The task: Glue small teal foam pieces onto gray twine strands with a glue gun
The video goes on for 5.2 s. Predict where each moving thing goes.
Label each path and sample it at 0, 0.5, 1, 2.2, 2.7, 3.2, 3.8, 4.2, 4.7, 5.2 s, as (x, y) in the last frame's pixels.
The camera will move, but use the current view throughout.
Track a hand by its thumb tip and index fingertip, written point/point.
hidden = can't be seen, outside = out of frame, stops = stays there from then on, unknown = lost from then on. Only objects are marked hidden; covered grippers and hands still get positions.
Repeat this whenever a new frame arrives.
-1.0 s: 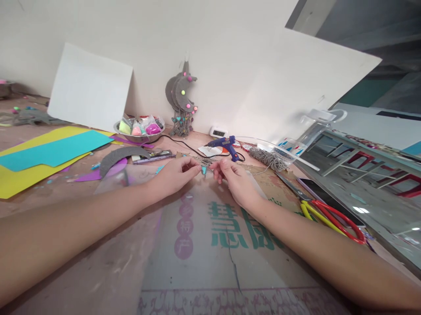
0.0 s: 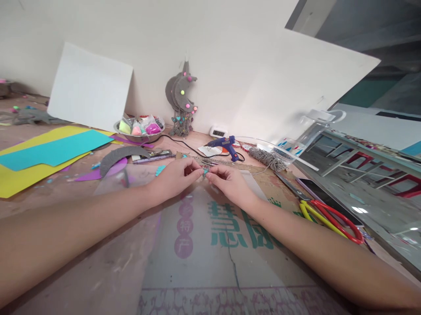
right hand: (207, 174)/(208, 179) (214, 166)/(210, 174) (209, 171)/(208, 176) (208, 172)/(211, 181) (211, 170)/(211, 180) (209, 171)/(210, 177) (207, 176)/(207, 180) (209, 171)/(210, 181) stops

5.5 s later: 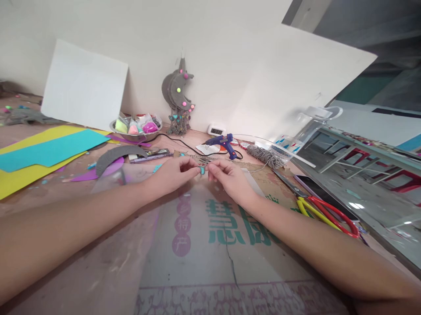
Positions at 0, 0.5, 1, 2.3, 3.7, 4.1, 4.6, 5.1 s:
small teal foam charm on twine: (203, 171) (199, 169) (203, 172) (197, 163) (201, 173) stops
small pink thread snips: (205, 160) (206, 161) (215, 164) (218, 157) (211, 171) (215, 163) (211, 169) (210, 171)
left hand: (200, 170)/(198, 173) (200, 171)/(195, 172) (202, 171)/(199, 177) (195, 162)/(193, 166) (199, 171)/(196, 176) stops
right hand: (212, 164)/(211, 171) (214, 167)/(207, 162) (221, 166)/(218, 168) (227, 161)/(220, 154) (215, 176)/(208, 168) (219, 168)/(213, 163) (218, 172)/(209, 167) (215, 175)/(208, 167)

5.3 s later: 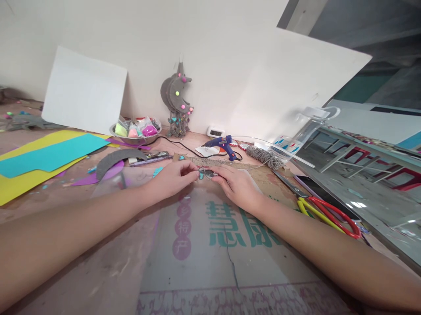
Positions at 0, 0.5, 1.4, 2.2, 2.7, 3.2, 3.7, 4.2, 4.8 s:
small teal foam charm on twine: (201, 176) (200, 175) (194, 166) (171, 161) (172, 165) stops
small pink thread snips: (209, 173) (226, 154) (226, 168) (225, 165) (224, 161) (230, 162) (232, 161) (228, 155) (228, 155)
left hand: (199, 175)/(195, 179) (199, 174)/(196, 179) (193, 161)/(185, 169) (175, 154)/(169, 162) (174, 147)/(168, 158) (207, 181)/(209, 174) (202, 175)/(201, 177) (199, 169)/(211, 164) (219, 174)/(214, 178)
right hand: (214, 178)/(207, 170) (228, 160)/(224, 153) (228, 166)/(225, 171) (230, 162)/(223, 162) (233, 159)/(227, 158) (234, 164)/(224, 163) (236, 164)/(237, 171) (236, 164)/(228, 163) (221, 179)/(218, 179)

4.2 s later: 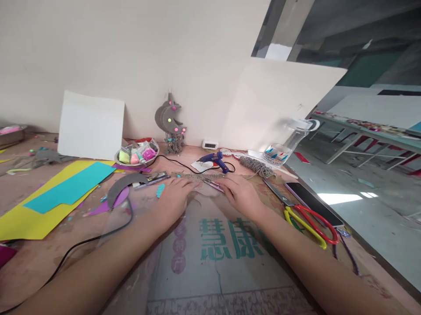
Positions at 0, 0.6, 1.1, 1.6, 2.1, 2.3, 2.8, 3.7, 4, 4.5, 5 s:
gray twine strand: (205, 194) (207, 192) (209, 190) (213, 195) (226, 198) (226, 195) (218, 203) (213, 197) (238, 182) (233, 182) hidden
left hand: (191, 192)/(201, 185) (210, 193)/(206, 195) (213, 190)/(212, 192) (211, 199)/(208, 208) (181, 187)/(172, 196) (181, 167)/(175, 178) (219, 207)/(223, 202) (232, 230)/(234, 239) (240, 314)/(227, 313) (178, 179)/(186, 181) (166, 182)/(164, 184)
right hand: (222, 186)/(216, 184) (211, 197)/(210, 196) (217, 185)/(209, 184) (218, 194)/(213, 193) (236, 192)/(235, 198) (236, 188)/(236, 198) (222, 197)/(217, 202) (215, 188)/(212, 196) (241, 168)/(238, 171) (234, 177)/(231, 173) (227, 188)/(223, 183)

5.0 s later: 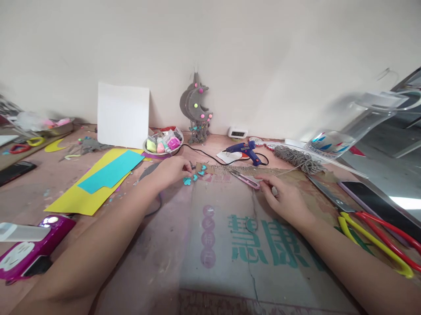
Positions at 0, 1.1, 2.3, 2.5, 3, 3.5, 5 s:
teal foam flower: (189, 177) (189, 177) (189, 177) (212, 196) (210, 196) hidden hidden
left hand: (193, 174)/(191, 175) (186, 180)/(195, 179) (208, 190)/(206, 187) (215, 202)/(215, 195) (207, 197)/(212, 196) unknown
right hand: (262, 185)/(256, 178) (261, 187)/(252, 183) (263, 186)/(255, 181) (262, 186)/(255, 181) (260, 187)/(252, 182) (257, 189)/(248, 185) (253, 209)/(247, 188)

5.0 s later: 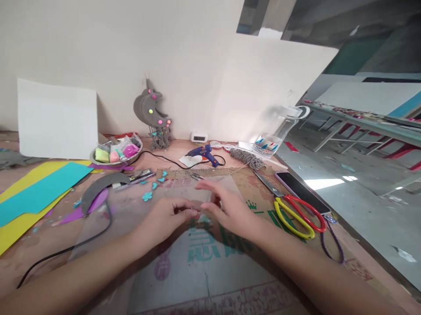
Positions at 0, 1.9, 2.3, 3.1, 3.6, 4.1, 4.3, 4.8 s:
gray twine strand: (200, 213) (203, 200) (194, 214) (199, 195) (191, 193) stops
left hand: (199, 213)/(202, 216) (193, 210)/(193, 216) (196, 214)/(193, 223) (180, 213)/(184, 208) (182, 207)/(189, 207) (184, 208)/(186, 205) (183, 206)/(189, 204) (186, 209)/(190, 203)
right hand: (202, 207)/(198, 188) (217, 193)/(215, 198) (198, 217)/(191, 185) (198, 197)/(201, 198) (193, 193)/(195, 194) stops

